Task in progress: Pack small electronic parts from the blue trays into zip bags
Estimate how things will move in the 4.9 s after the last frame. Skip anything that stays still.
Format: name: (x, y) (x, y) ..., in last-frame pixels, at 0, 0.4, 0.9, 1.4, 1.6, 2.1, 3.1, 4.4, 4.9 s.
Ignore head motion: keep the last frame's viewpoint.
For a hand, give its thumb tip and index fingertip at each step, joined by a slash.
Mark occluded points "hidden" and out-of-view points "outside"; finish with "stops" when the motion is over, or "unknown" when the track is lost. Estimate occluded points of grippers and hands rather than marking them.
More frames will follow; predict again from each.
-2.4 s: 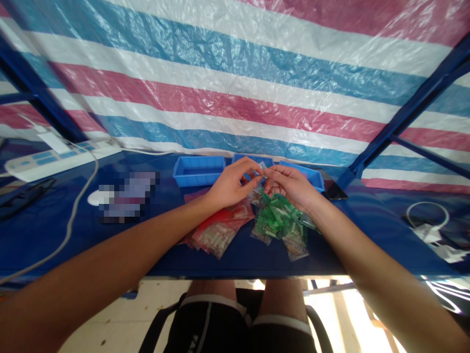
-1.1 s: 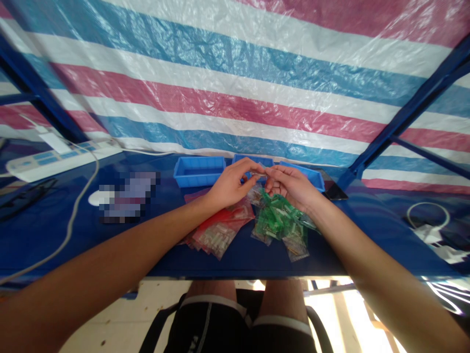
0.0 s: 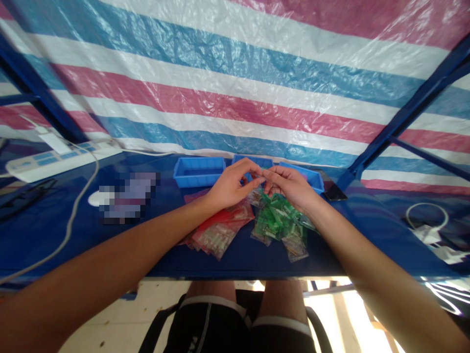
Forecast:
small clear zip bag of parts: (264, 175) (263, 175) (263, 176) (263, 176) (263, 176) (263, 176) (268, 172) (265, 170) (269, 161)
right hand: (265, 173)/(263, 180) (264, 173)/(263, 181) (263, 175)/(262, 184) (263, 175)/(262, 184) (263, 175)/(262, 184) (262, 175)/(262, 183) (269, 170)/(270, 167) (269, 165)/(265, 172) (276, 160)/(279, 166)

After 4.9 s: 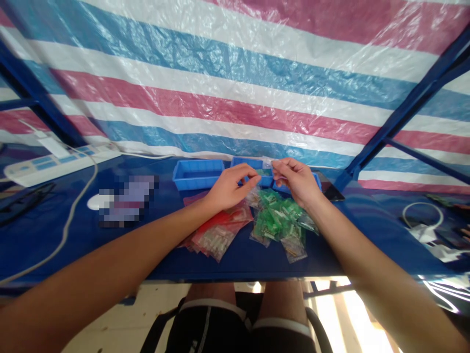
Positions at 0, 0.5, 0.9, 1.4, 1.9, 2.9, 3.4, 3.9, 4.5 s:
small clear zip bag of parts: (267, 164) (286, 156) (287, 155) (215, 166) (204, 174) stops
small zip bag of green parts: hidden (267, 196) (267, 196) (266, 197) (265, 197) (262, 174) (264, 173) (262, 175) (259, 173)
left hand: (261, 180)/(260, 183) (264, 202)/(266, 193) (260, 196)/(265, 191) (257, 196)/(262, 187) (261, 202)/(270, 199) (261, 183)/(268, 167) (259, 177)/(261, 174) (265, 187)/(263, 159) (260, 181)/(260, 162)
right hand: (275, 163)/(277, 168) (292, 157)/(290, 154) (296, 158)/(291, 155) (224, 162)/(214, 154) (285, 165)/(280, 163) (270, 172)/(269, 162) (272, 165)/(266, 168) (268, 170)/(266, 165) (268, 171)/(271, 178)

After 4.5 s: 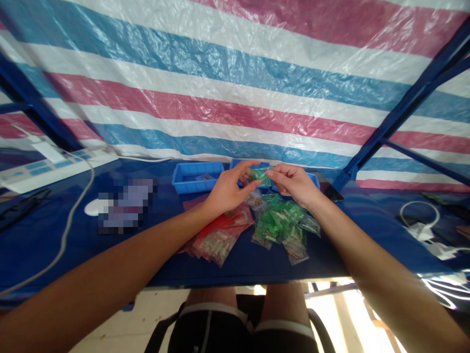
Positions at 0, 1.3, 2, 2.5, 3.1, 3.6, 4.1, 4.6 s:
left hand: (261, 184)/(261, 165) (266, 192)/(267, 169) (264, 187)/(262, 163) (259, 182)/(261, 179) (265, 191)/(263, 161) (261, 182)/(264, 177) (254, 174)/(255, 170) (252, 172)/(259, 168)
right hand: (269, 173)/(272, 180) (270, 170)/(277, 178) (267, 173)/(274, 181) (270, 167)/(266, 172) (269, 172)/(274, 181) (268, 168)/(274, 183) (268, 169)/(268, 182) (267, 169)/(265, 182)

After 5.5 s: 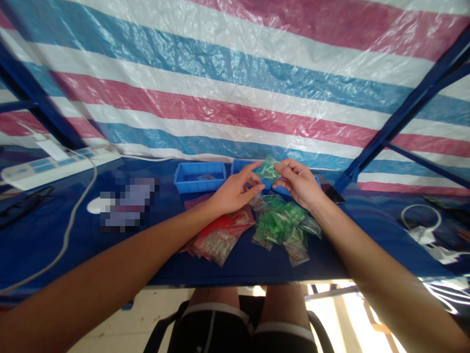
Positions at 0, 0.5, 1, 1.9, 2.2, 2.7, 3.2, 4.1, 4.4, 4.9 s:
small zip bag of green parts: (269, 169) (283, 160) (285, 159) hidden hidden hidden hidden hidden hidden hidden
small clear zip bag of parts: hidden (254, 199) (254, 199) (251, 188) (252, 182) (260, 178) (260, 180) stops
left hand: (264, 189)/(265, 165) (265, 209)/(268, 204) (261, 201)/(269, 202) (246, 183)/(267, 185) (247, 175)/(265, 178) (263, 182)/(269, 169) (261, 179)/(265, 174) (260, 182)/(264, 178) stops
right hand: (276, 168)/(280, 170) (288, 156)/(295, 158) (293, 156)/(296, 151) (265, 177)/(257, 165) (263, 184)/(257, 174) (257, 186)/(259, 179) (257, 184)/(260, 181) (257, 189)/(258, 187) stops

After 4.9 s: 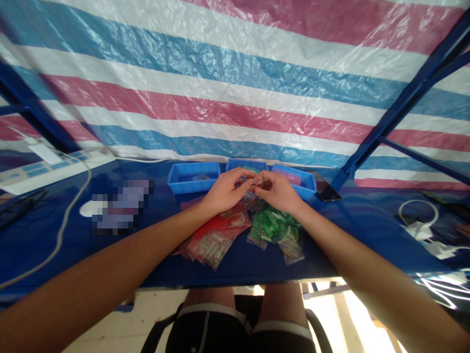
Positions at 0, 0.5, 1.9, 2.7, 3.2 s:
left hand: (254, 182)/(257, 179) (255, 181)/(257, 174) (254, 178)/(256, 179) (259, 191)/(263, 175) (254, 177)/(253, 177)
right hand: (251, 189)/(252, 187) (252, 183)/(256, 180) (260, 171)/(259, 176) (258, 176)/(259, 173) (264, 165)/(257, 168)

